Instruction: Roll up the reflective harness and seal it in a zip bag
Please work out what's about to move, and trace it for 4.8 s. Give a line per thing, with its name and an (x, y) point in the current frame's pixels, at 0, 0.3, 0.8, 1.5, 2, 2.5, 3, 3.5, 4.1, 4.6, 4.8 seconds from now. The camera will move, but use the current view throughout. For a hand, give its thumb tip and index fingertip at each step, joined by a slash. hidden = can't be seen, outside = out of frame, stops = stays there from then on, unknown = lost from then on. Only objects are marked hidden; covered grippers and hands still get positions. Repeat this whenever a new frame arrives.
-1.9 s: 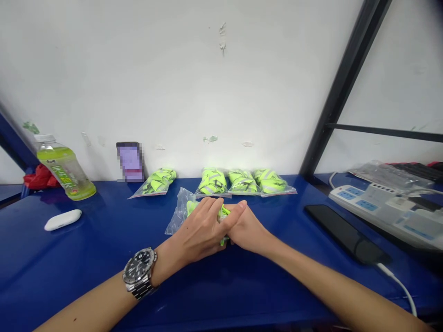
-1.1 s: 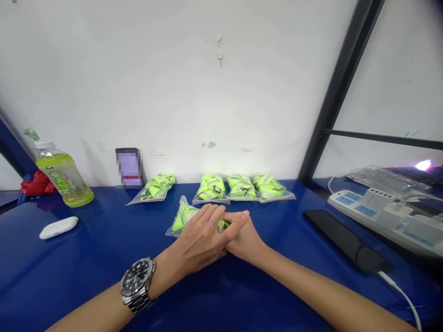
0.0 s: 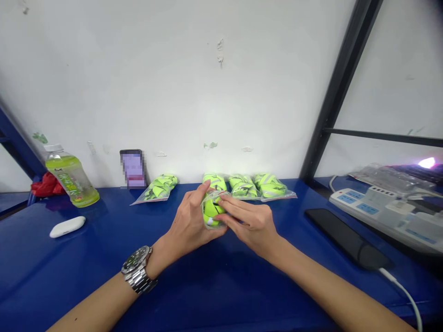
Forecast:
neon yellow reflective harness: (213, 211) (213, 213) (219, 205) (240, 215) (234, 224) (233, 234) (231, 225) (226, 220) (225, 212) (224, 212) (222, 214)
clear plastic zip bag: (212, 210) (211, 212) (219, 203) (240, 214) (234, 221) (233, 226) (232, 220) (226, 216) (224, 208) stops
left hand: (227, 221)/(207, 184) (226, 220)/(211, 190) (229, 217)/(232, 195) (225, 200)/(221, 199) (209, 194)/(217, 204) (206, 202)/(219, 211) (212, 205)/(207, 205) (206, 197)/(200, 199) (207, 187)/(206, 179) (203, 188)/(200, 192) (200, 187)/(198, 192)
right hand: (219, 219)/(216, 204) (206, 239)/(210, 223) (231, 218)/(225, 213) (237, 205)/(232, 189) (233, 221)/(233, 217) (231, 241)/(247, 235) (254, 214)/(258, 212) (261, 207)/(256, 203) (249, 185)/(244, 178) (249, 186)/(250, 191) (248, 191)/(248, 196)

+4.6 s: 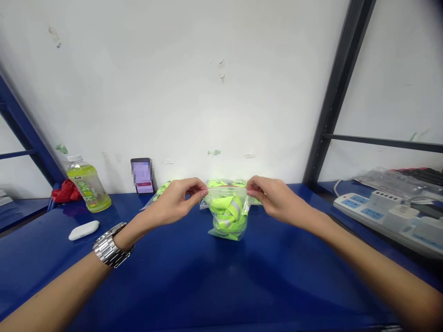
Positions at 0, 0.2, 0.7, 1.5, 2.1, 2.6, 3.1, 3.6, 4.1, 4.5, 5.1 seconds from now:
neon yellow reflective harness: (228, 216) (226, 218) (229, 216) (228, 222) (229, 222) (228, 223) (227, 224) (227, 224) (230, 227) (226, 223) (228, 226)
clear plastic zip bag: (228, 212) (226, 214) (228, 211) (228, 218) (228, 218) (228, 220) (227, 221) (227, 221) (230, 224) (226, 220) (227, 223)
left hand: (208, 193)/(206, 197) (206, 193)/(203, 197) (212, 198)/(212, 190) (232, 197)/(228, 202) (232, 202)/(229, 205) (229, 201)/(223, 207) (227, 203)/(223, 208) (225, 202)/(227, 210) (216, 209)/(228, 213) (223, 199)/(218, 206) (218, 201)/(220, 209)
right hand: (251, 191)/(252, 196) (250, 196)/(250, 201) (249, 192)/(250, 197) (249, 196)/(249, 202) (243, 199)/(244, 203) (243, 200)/(241, 205) (242, 201)/(241, 205) (240, 200)/(239, 206) (252, 205)/(246, 211) (251, 198)/(247, 204) (244, 202)/(240, 210)

